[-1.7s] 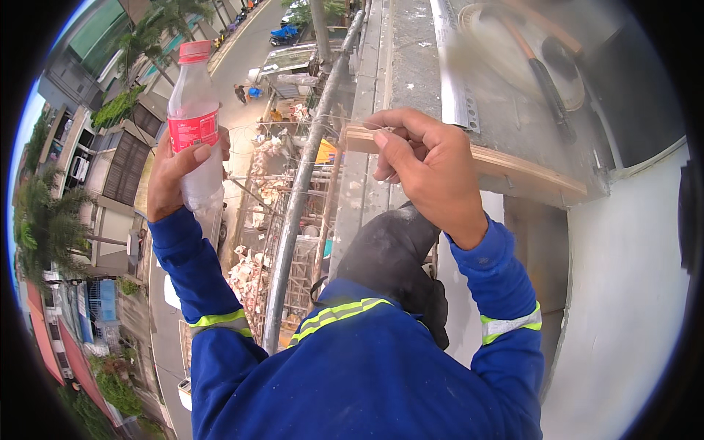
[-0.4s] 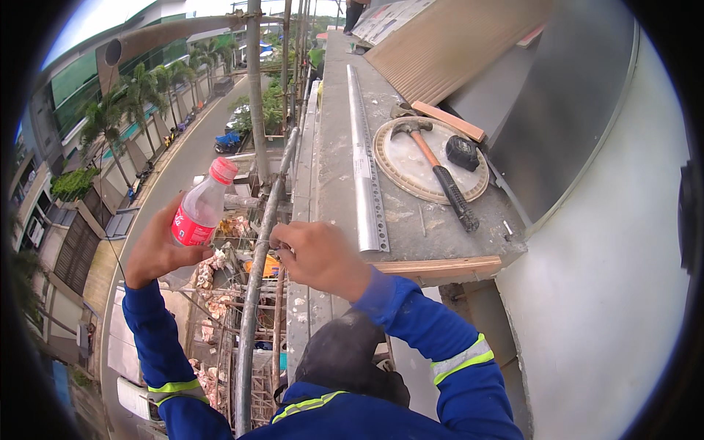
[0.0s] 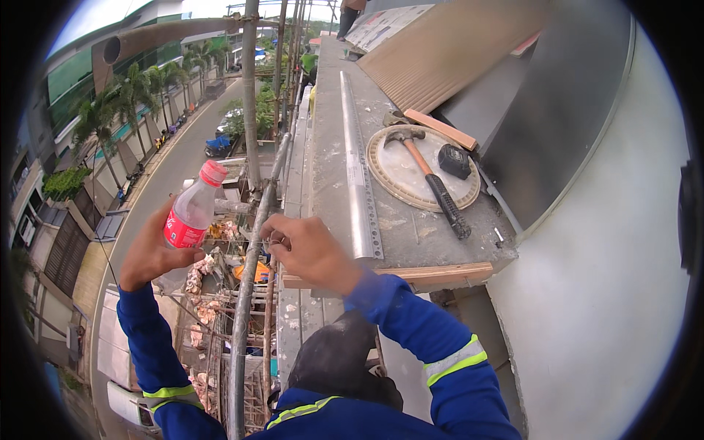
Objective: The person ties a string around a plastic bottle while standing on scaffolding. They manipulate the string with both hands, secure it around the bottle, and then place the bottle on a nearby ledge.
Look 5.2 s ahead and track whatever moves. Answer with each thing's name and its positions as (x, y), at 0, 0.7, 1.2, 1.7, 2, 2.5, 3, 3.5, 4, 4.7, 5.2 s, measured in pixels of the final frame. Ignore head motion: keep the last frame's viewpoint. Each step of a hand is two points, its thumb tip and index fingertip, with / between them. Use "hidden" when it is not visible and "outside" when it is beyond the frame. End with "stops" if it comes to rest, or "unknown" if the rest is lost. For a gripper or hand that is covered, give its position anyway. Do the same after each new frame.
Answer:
clear plastic Coca-Cola bottle with red label and cap: (188, 224) (191, 227) (197, 241) (232, 238) (236, 203) (241, 166) (290, 135) (300, 140) (288, 144) stops
thin pale string: hidden (271, 252) (283, 264) (314, 268) (318, 265) (320, 269) (313, 259) hidden hidden hidden hidden
left hand: (202, 257)/(196, 201) (206, 261)/(202, 213) (209, 278)/(207, 222) (242, 272)/(243, 218) (246, 238)/(244, 194) (248, 190)/(243, 158) (293, 163)/(288, 127) (305, 167)/(299, 130) (297, 166)/(290, 136) stops
right hand: (274, 246)/(267, 233) (278, 257)/(269, 243) (291, 259)/(278, 252) (324, 261)/(304, 251) (326, 257)/(301, 246) (315, 252)/(294, 236) (309, 269)/(301, 224) (308, 292)/(304, 263) (350, 214)/(376, 181) (341, 220)/(373, 192) (343, 231)/(375, 199)

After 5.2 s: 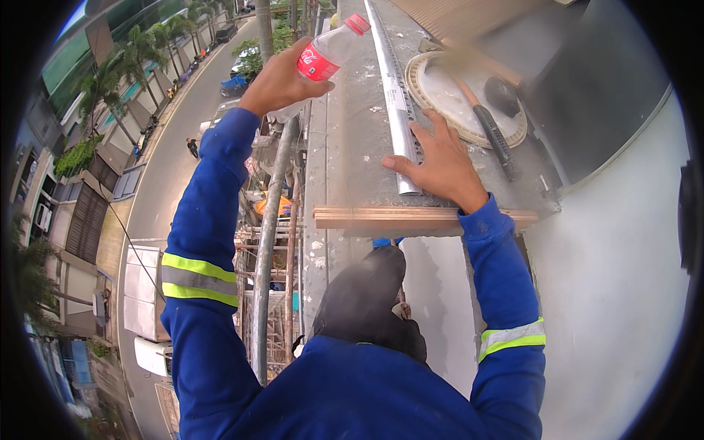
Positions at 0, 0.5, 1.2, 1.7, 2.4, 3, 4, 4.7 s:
clear plastic Coca-Cola bottle with red label and cap: (319, 62) (336, 60) (384, 32) (471, 63) (483, 50) (577, 109) (141, 288) (188, 85)
thin pale string: hidden hidden (357, 165) (362, 207) (357, 234) (354, 245) (359, 260) (354, 230)
left hand: (330, 85)/(320, 53) (343, 85)/(336, 47) (386, 72)/(386, 18) (407, 159)/(457, 71) (394, 224)/(494, 87) (335, 302)/(504, 166) (166, 306)/(72, 215) (173, 105)/(188, 32)
right hand: (383, 162)/(416, 127) (386, 163)/(418, 129) (353, 139)/(353, 149) (361, 218)/(355, 199) (362, 199)/(357, 194) (362, 206)/(356, 196) (360, 228)/(359, 229) (364, 234)/(362, 235)

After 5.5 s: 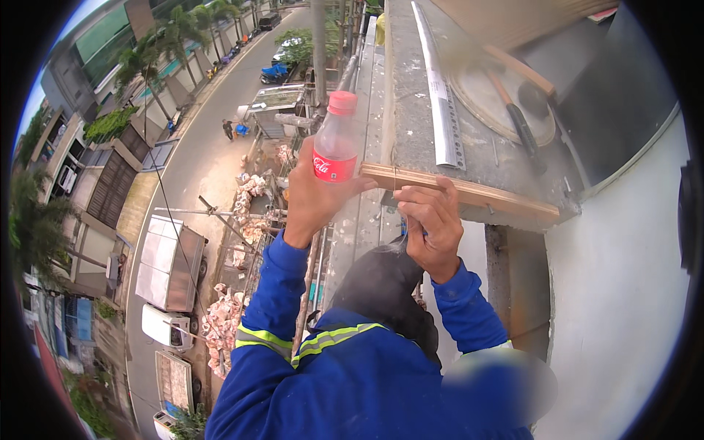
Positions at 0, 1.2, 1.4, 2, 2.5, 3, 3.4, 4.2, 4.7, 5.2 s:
clear plastic Coca-Cola bottle with red label and cap: (334, 156) (378, 121) (380, 121) (350, 117) (344, 149) (337, 163) stops
thin pale string: (395, 181) (394, 177) (394, 177) (390, 186) (391, 205) (385, 205) (382, 201) (384, 205) (383, 213) (384, 216)
left hand: (370, 176)/(335, 141) (388, 161)/(384, 96) (388, 161)/(385, 96) (379, 155)/(355, 102) (379, 172)/(334, 121) (378, 178)/(326, 136) (379, 181)/(327, 140) stops
right hand: (406, 209)/(404, 210) (399, 205)/(402, 205) (399, 206)/(401, 205) (401, 215)/(395, 213) (397, 227)/(391, 221) (392, 228)/(386, 221) (388, 223)/(379, 216) (386, 228)/(379, 223) (387, 234)/(382, 229) (392, 238)/(388, 234)

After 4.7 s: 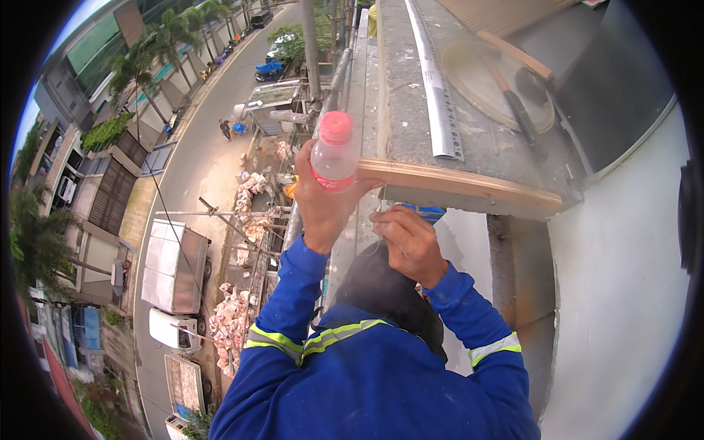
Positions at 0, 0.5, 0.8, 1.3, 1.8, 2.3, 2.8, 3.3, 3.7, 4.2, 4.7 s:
clear plastic Coca-Cola bottle with red label and cap: (333, 167) (334, 167) (335, 169) (335, 169) (334, 169) (333, 170) (331, 170) (329, 171) (326, 168) (305, 124) (361, 39)
thin pale string: (381, 212) (382, 216) (382, 217) (387, 213) (395, 149) (391, 137) (389, 148) (389, 151) (388, 146) (388, 150) (385, 161)
left hand: (377, 180)/(318, 142) (377, 181)/(318, 143) (378, 183)/(317, 142) (380, 182)/(318, 142) (379, 182)/(317, 140) (379, 182)/(318, 139) (376, 184)/(314, 141) (376, 187)/(314, 141) (374, 187)/(316, 142) (343, 140)/(312, 110) (352, 44)/(352, 26)
right hand: (386, 233)/(381, 229) (391, 238)/(387, 234) (392, 238)/(389, 234) (401, 215)/(396, 212) (400, 126)/(397, 128) (384, 117)/(385, 121) (387, 122)/(391, 119) (389, 119)/(389, 118) (386, 105)/(381, 101) (382, 94)/(377, 91) (381, 86)/(381, 85)

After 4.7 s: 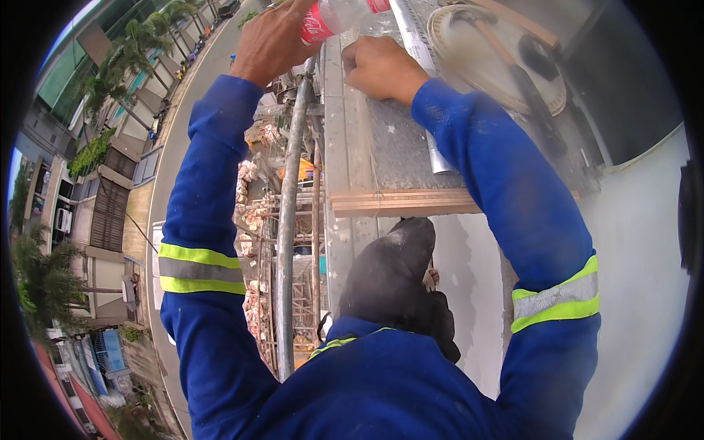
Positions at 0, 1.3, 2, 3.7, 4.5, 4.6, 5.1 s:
clear plastic Coca-Cola bottle with red label and cap: (321, 19) (259, 35) (370, 5) (341, 43) (370, 42) (372, 42) (394, 8)
left hand: (310, 27)/(307, 5) (287, 53)/(263, 26) (392, 16)/(394, 21) (363, 9)/(359, 17) (400, 25)/(385, 33) (401, 26)/(386, 33) outside
right hand: (356, 73)/(355, 72) (373, 38)/(378, 33) outside (642, 361)/(645, 356) (641, 361)/(643, 355) (642, 360)/(643, 354) (518, 58)/(485, 45)

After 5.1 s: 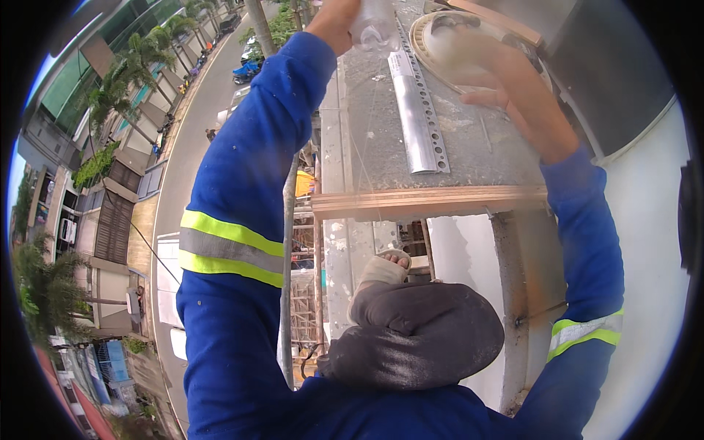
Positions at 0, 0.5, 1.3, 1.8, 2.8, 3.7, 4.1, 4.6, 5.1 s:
clear plastic Coca-Cola bottle with red label and cap: (374, 20) outside (417, 25) (371, 9) (352, 19) outside outside outside outside
thin pale string: (361, 165) (367, 155) (379, 136) (368, 67) hidden hidden hidden hidden hidden
long metal nail: (486, 133) (486, 133) (486, 133) (486, 133) (486, 133) (476, 171) (471, 184) outside outside
left hand: outside/(394, 0) (438, 3)/(404, 5) unknown
right hand: (482, 53)/(458, 47) (401, 16)/(396, 20) (407, 31)/(396, 38) (372, 23)/(364, 46) (334, 25)/(355, 44) (403, 71)/(422, 78) (463, 176)/(474, 179) outside outside

